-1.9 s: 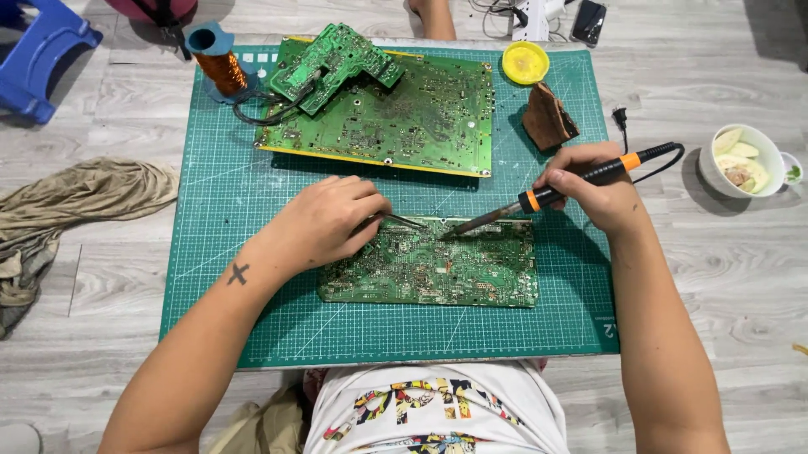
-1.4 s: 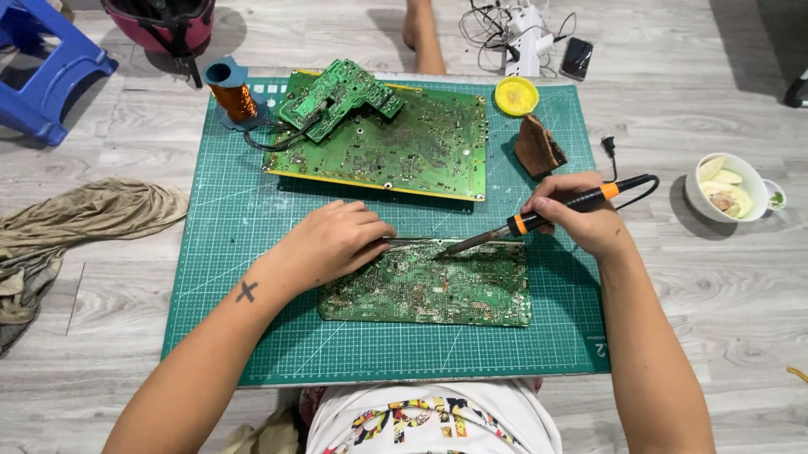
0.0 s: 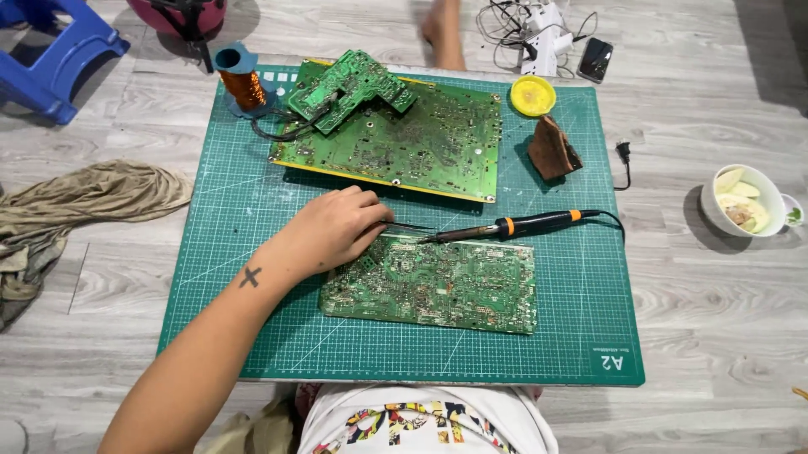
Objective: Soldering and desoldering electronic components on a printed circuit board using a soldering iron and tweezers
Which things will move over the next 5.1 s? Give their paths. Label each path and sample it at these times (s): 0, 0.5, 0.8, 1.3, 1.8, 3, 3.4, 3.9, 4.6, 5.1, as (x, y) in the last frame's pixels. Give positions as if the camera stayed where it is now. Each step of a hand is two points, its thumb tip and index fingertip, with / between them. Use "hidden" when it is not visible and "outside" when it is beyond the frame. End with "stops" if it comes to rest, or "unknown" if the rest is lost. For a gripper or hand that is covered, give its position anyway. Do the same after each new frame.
black and orange soldering iron: (519, 226) (519, 226) (519, 226) (519, 226) (519, 226) (558, 202) (548, 205) (548, 230) stops
thin black tweezers: (398, 227) (399, 222) (401, 223) (401, 227) (400, 227) (410, 238) (414, 241) (411, 249) stops
left hand: (380, 227)/(378, 224) (382, 223)/(380, 219) (381, 224)/(379, 219) (381, 226)/(380, 222) (379, 228)/(380, 221) (390, 240)/(399, 230) (398, 240)/(397, 236) (399, 244)/(390, 241) (396, 244)/(389, 240) (404, 246)/(397, 243)

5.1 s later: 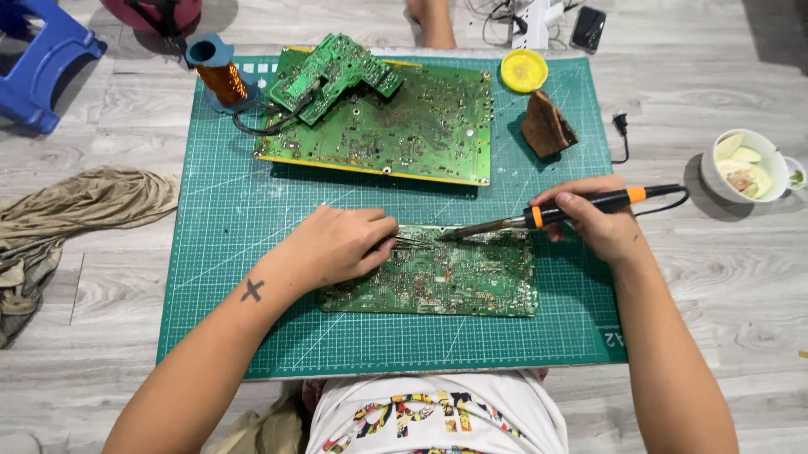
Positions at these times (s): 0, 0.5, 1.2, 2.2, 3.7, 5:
right hand: (562, 196)/(540, 201) (560, 200)/(537, 206) (557, 203)/(536, 211) (554, 206)/(539, 212) (553, 209)/(555, 212) (554, 204)/(556, 208)

